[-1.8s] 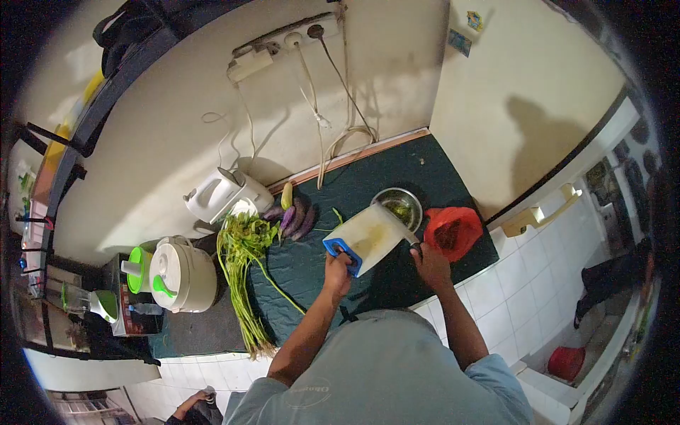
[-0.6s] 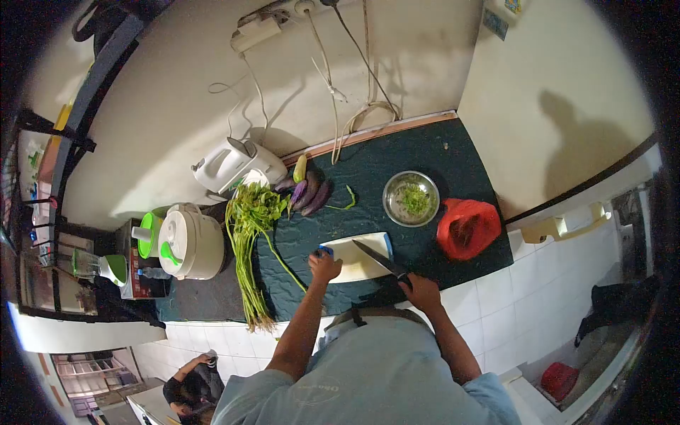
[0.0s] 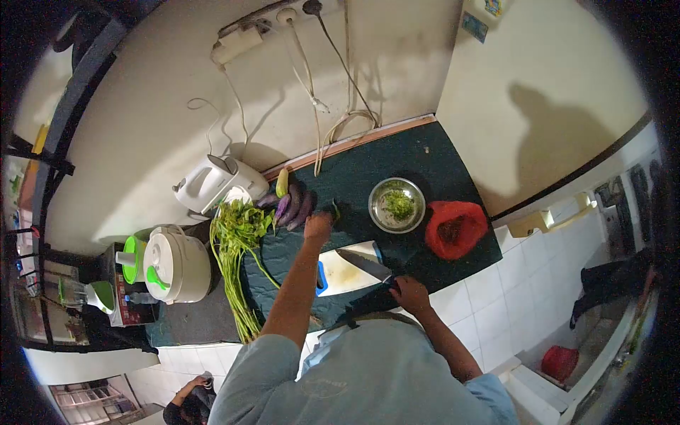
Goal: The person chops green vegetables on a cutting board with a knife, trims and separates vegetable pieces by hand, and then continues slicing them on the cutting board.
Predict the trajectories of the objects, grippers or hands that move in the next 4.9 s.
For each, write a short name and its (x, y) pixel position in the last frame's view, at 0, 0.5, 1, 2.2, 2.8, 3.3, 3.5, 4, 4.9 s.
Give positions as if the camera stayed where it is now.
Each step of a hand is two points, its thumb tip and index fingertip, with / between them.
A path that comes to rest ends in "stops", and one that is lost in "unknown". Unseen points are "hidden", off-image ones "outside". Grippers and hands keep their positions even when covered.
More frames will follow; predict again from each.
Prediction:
black-handled kitchen knife: (372, 268) (361, 257) (341, 258) stops
small green leafy sprig: (337, 211) (334, 242) (340, 263) (319, 278) (333, 279) (330, 285) (326, 286) (315, 307) (322, 319)
left hand: (329, 223)/(327, 219) (331, 250)/(330, 238) (339, 282)/(335, 267) (329, 264)/(336, 263) (340, 266)/(348, 260) (336, 273)/(340, 264) (333, 276)/(334, 265) (325, 293)/(330, 284) (326, 303)/(326, 292)
right hand: (392, 290)/(397, 279) (379, 273)/(383, 263) (348, 249)/(345, 255) (345, 269)/(341, 260) (357, 269)/(353, 260) (355, 276)/(348, 265) (360, 282)/(352, 258) (345, 294)/(336, 289) (351, 300)/(352, 293)

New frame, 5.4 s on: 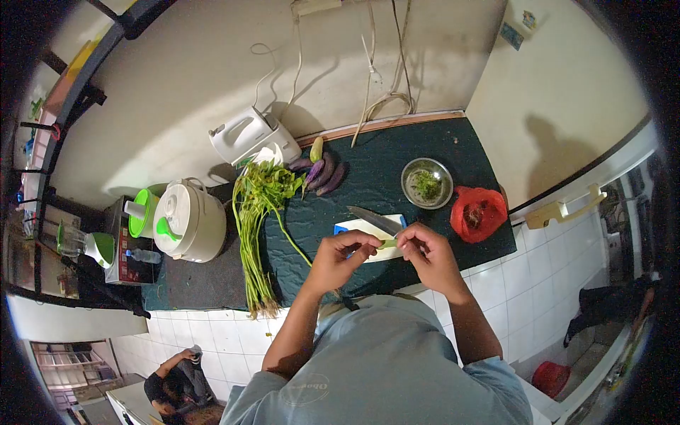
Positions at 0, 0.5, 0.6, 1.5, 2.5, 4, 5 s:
left hand: (371, 250)/(377, 243) (375, 248)/(376, 239) (375, 247)/(376, 239) (374, 237)/(377, 234) (374, 237)/(370, 237) (378, 244)/(387, 234) (381, 240)/(386, 235)
right hand: (403, 244)/(403, 244) (400, 251)/(400, 239) (400, 248)/(401, 239) (396, 239)/(395, 237) (391, 234)/(394, 235) (398, 262)/(406, 258) (394, 259)/(402, 254)

